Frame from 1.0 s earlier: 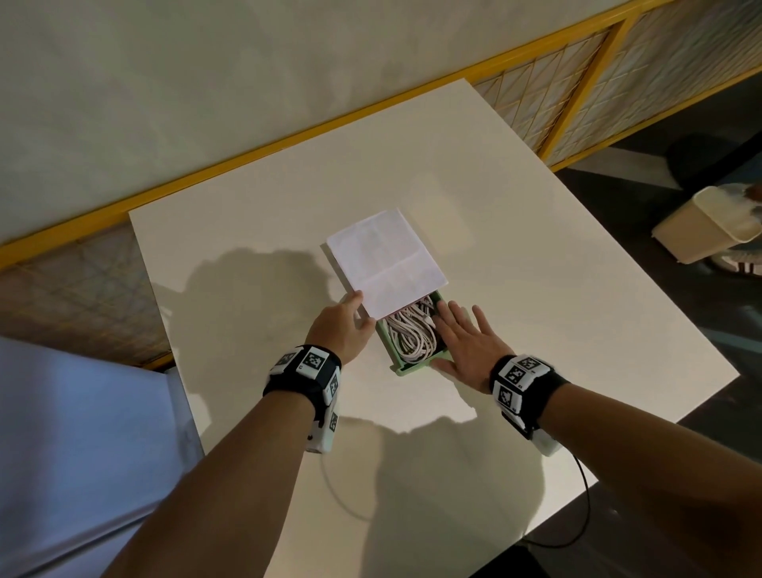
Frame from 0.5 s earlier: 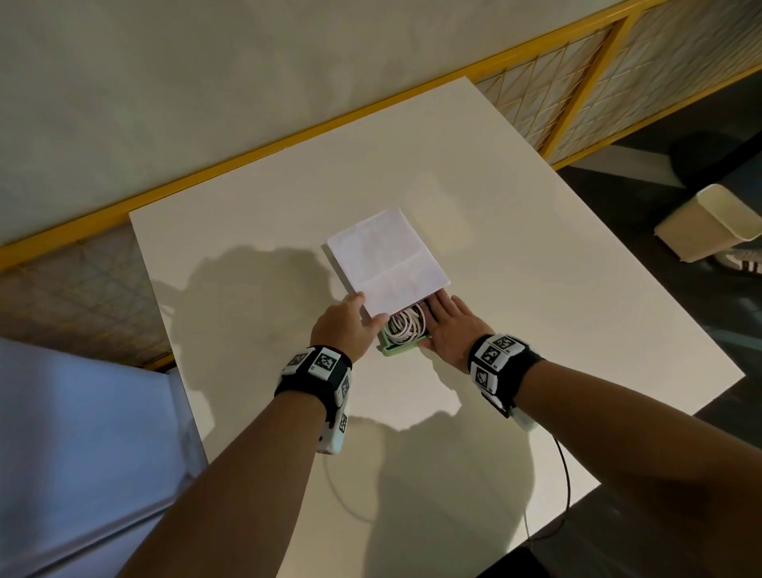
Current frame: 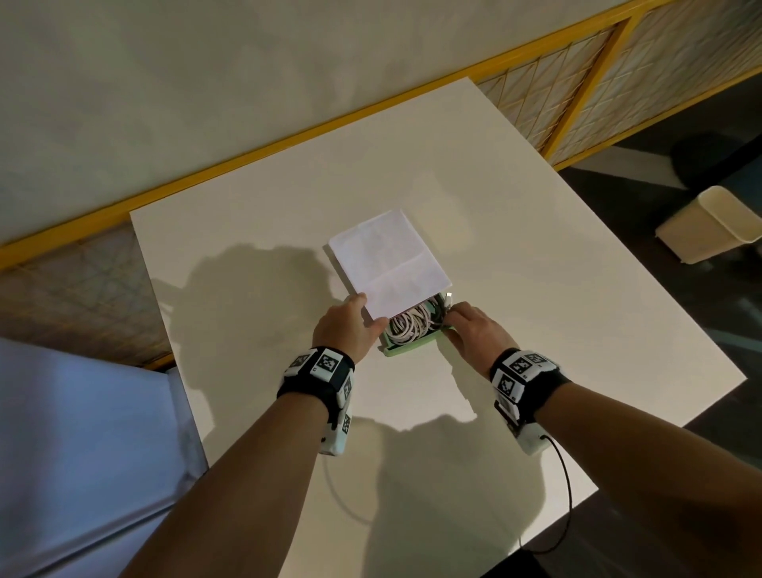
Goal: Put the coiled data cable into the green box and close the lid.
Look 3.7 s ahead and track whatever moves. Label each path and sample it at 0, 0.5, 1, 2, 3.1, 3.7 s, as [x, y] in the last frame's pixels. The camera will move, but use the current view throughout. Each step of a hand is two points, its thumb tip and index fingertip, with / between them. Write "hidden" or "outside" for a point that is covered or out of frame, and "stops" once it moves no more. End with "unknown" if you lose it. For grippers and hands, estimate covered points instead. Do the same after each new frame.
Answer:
green box drawer with coiled white cable: [414, 327] [414, 323] [410, 325] [418, 325] [406, 319] [397, 321]
left hand: [386, 316]/[363, 295] [385, 317]/[362, 296] [385, 316]/[362, 296] [386, 316]/[363, 295] [386, 326]/[364, 286] [363, 300]/[353, 291]
right hand: [447, 335]/[446, 328] [447, 299]/[456, 287] [443, 313]/[446, 301] [445, 338]/[443, 309] [412, 324]/[412, 271] [406, 319]/[403, 272]

